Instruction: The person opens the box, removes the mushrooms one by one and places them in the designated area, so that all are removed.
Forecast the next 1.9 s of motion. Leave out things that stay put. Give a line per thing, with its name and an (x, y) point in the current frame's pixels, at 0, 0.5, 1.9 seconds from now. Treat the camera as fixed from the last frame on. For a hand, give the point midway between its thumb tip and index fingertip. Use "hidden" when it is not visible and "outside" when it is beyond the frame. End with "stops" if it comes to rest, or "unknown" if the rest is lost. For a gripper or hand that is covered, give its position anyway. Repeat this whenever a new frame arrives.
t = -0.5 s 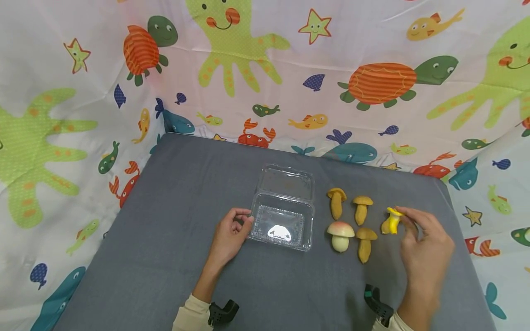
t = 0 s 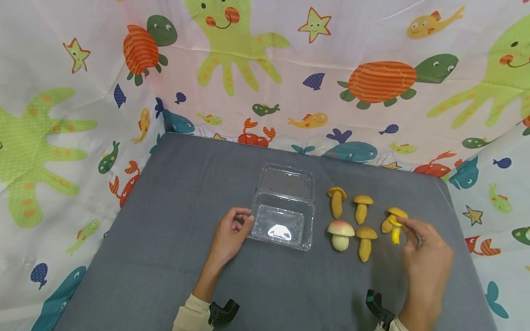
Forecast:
small bright yellow toy mushroom: (396, 233) (392, 239) (383, 247)
right hand: (404, 222) (398, 230) (388, 239)

